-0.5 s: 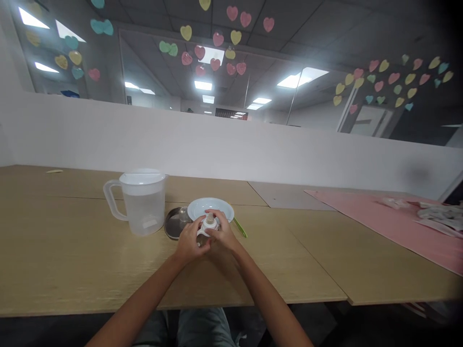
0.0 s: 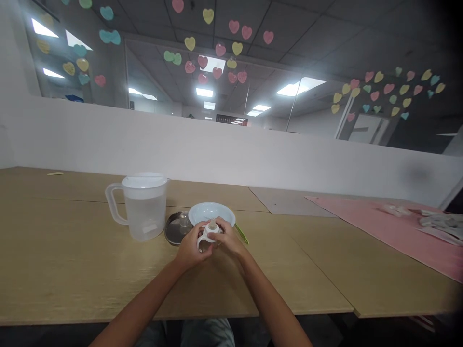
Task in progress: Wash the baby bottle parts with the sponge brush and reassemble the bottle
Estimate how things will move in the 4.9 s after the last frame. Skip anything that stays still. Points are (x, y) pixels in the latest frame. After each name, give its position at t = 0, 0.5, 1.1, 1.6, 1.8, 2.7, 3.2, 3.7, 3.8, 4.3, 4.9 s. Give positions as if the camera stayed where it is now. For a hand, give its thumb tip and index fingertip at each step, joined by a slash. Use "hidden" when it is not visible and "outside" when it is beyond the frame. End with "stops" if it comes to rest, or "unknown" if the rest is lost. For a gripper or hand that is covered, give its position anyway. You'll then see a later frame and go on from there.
clear plastic bottle cap: (184, 220) (184, 220) (184, 220) (184, 220) (184, 220) (183, 221) (218, 224) (214, 223) stops
left hand: (211, 245)/(209, 222) (211, 244)/(208, 221) (214, 245)/(205, 218) (210, 243)/(204, 218) (209, 243)/(205, 219) (185, 221)/(183, 214) (215, 227)/(220, 214) (211, 229)/(214, 216) (210, 229)/(213, 215) (210, 228)/(213, 215) (211, 239)/(206, 215)
right hand: (208, 232)/(209, 228) (206, 230)/(214, 226) (204, 235)/(212, 225) (206, 237)/(211, 218) (206, 237)/(211, 217) (209, 229)/(209, 217) (212, 229)/(216, 210) (211, 230)/(214, 216) stops

